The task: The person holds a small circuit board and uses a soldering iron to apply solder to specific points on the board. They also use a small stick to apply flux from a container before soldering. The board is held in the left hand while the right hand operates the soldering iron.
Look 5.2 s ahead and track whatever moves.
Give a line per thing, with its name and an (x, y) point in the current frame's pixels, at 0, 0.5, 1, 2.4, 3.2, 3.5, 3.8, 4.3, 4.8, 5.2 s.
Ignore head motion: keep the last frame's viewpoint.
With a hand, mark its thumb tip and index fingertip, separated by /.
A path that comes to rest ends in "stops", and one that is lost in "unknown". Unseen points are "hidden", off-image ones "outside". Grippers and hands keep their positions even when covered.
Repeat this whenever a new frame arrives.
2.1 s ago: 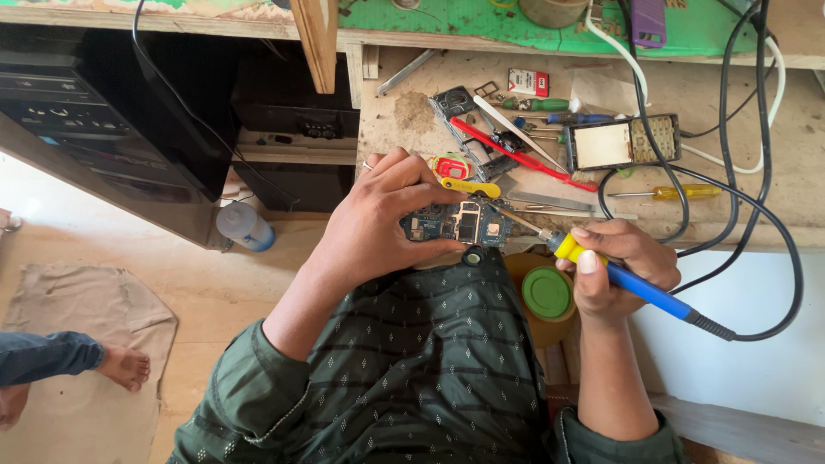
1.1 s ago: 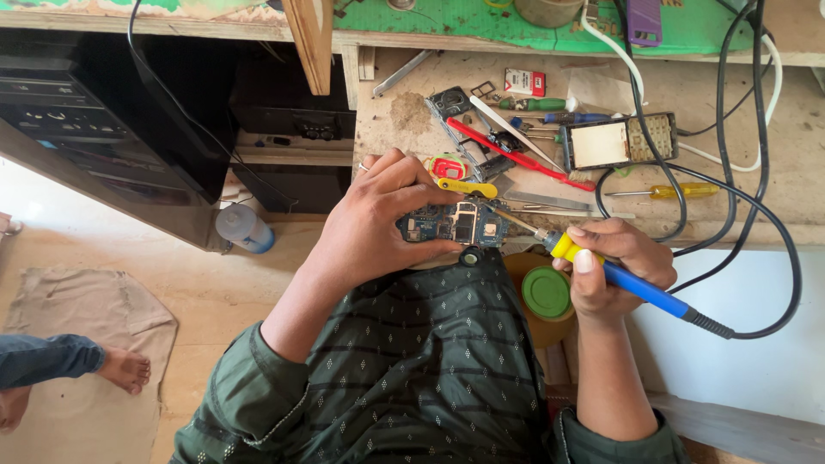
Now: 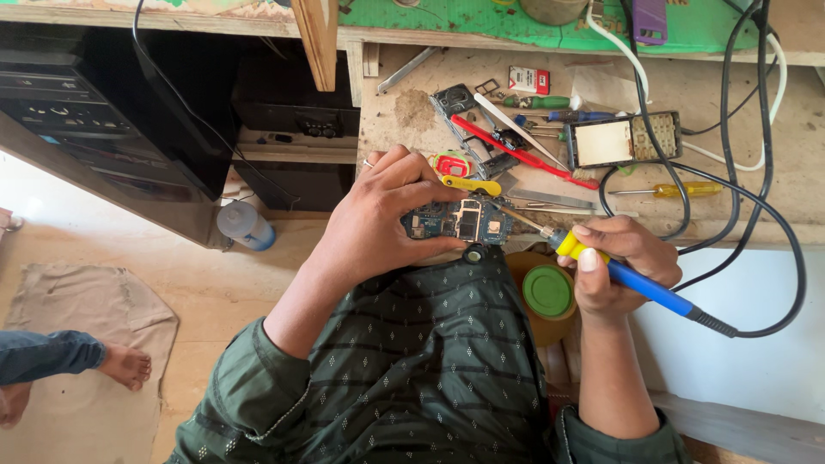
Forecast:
blue and yellow soldering iron: (610, 268) (606, 267) (606, 267) (604, 268) (601, 270) (605, 268) (602, 270) (610, 269) (588, 281) (556, 306)
right hand: (589, 247)/(580, 232) (585, 247)/(579, 232) (586, 245)/(579, 230) (583, 245)/(575, 230) (580, 245)/(574, 232) (586, 246)/(579, 232) (583, 246)/(576, 232) (595, 246)/(582, 233) (578, 249)/(572, 242) (551, 274)/(555, 266)

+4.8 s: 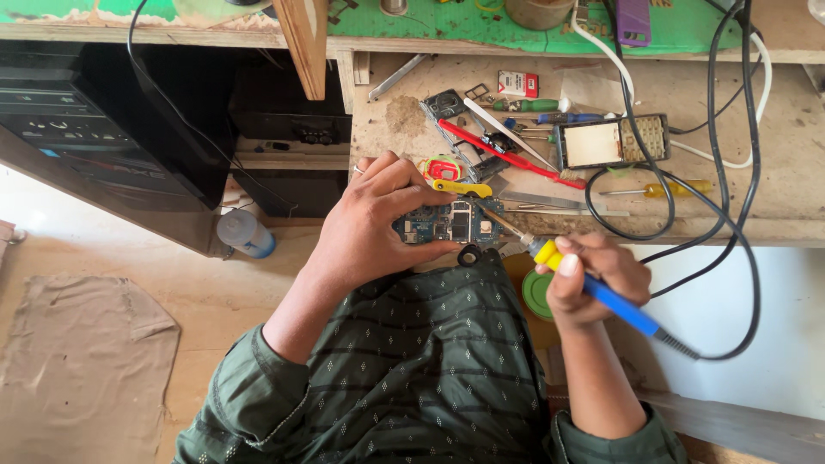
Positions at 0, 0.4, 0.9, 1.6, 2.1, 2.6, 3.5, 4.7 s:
blue and yellow soldering iron: (584, 281) (552, 307) (552, 307) (545, 310) (553, 307) stops
right hand: (572, 250)/(568, 243) (546, 275)/(550, 267) (548, 276)/(551, 268) (540, 273)/(542, 270) (546, 272)/(547, 267) (551, 278)/(554, 269) (544, 276)/(549, 271) (552, 275)/(553, 268)

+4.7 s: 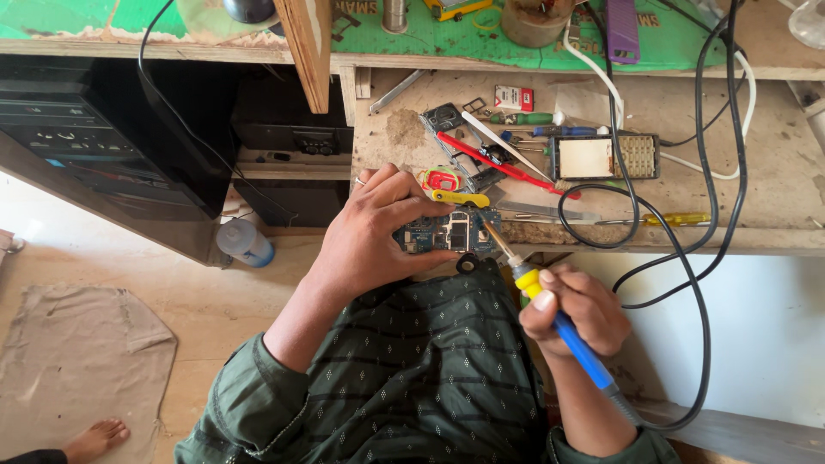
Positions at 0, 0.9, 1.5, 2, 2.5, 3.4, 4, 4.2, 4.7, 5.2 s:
blue and yellow soldering iron: (554, 316) (557, 310) (582, 284) (583, 281) (574, 281) (576, 280) stops
right hand: (548, 283)/(549, 276) (551, 276)/(550, 272) (581, 257)/(564, 258) (579, 255)/(565, 261) stops

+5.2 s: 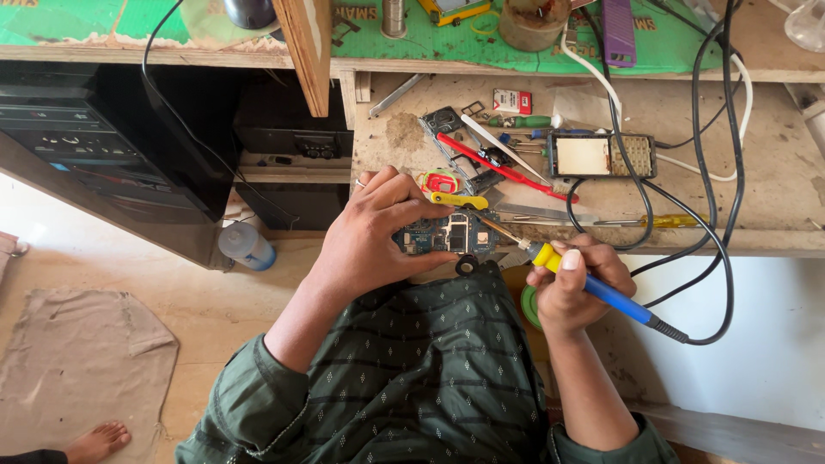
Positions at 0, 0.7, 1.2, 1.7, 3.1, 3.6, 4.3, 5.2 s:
blue and yellow soldering iron: (581, 280) (589, 280) (631, 230) (642, 226) (591, 286) stops
right hand: (577, 253)/(561, 261) (593, 257)/(574, 257) (634, 243)/(618, 211) (618, 232)/(603, 208) (559, 260)/(568, 248) (554, 255)/(563, 249) (559, 258)/(568, 250) (560, 259)/(569, 249)

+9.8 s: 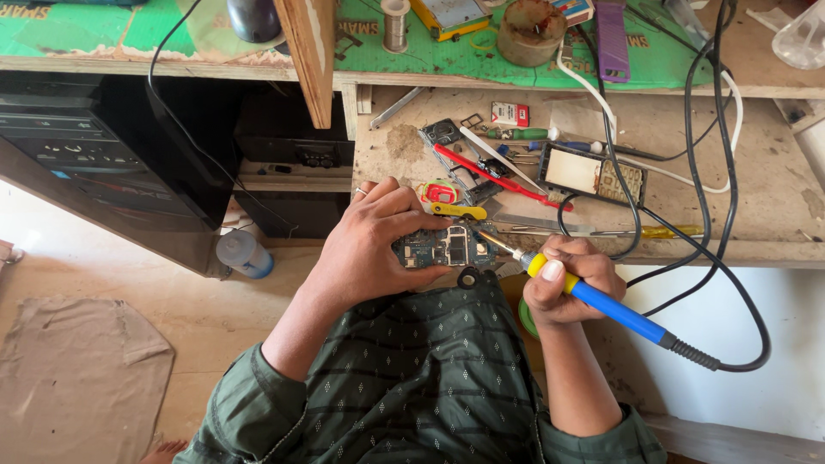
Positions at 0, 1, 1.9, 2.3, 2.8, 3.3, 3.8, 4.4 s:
small phone circuit board: (443, 247) (445, 247) (452, 229) (454, 242) stops
blue and yellow soldering iron: (584, 293) (585, 292) (619, 258) (617, 270) (630, 263) (657, 55) hidden hidden
left hand: (442, 272)/(444, 225) (442, 272)/(443, 223) (449, 257)/(453, 203) (451, 279)/(457, 202) (426, 238)/(414, 182) (439, 267)/(434, 211) stops
right hand: (555, 264)/(562, 257) (554, 265)/(563, 257) (604, 243)/(600, 238) (603, 244)/(598, 249) (619, 242)/(611, 238) (620, 40)/(617, 49) outside (505, 160)/(509, 139)

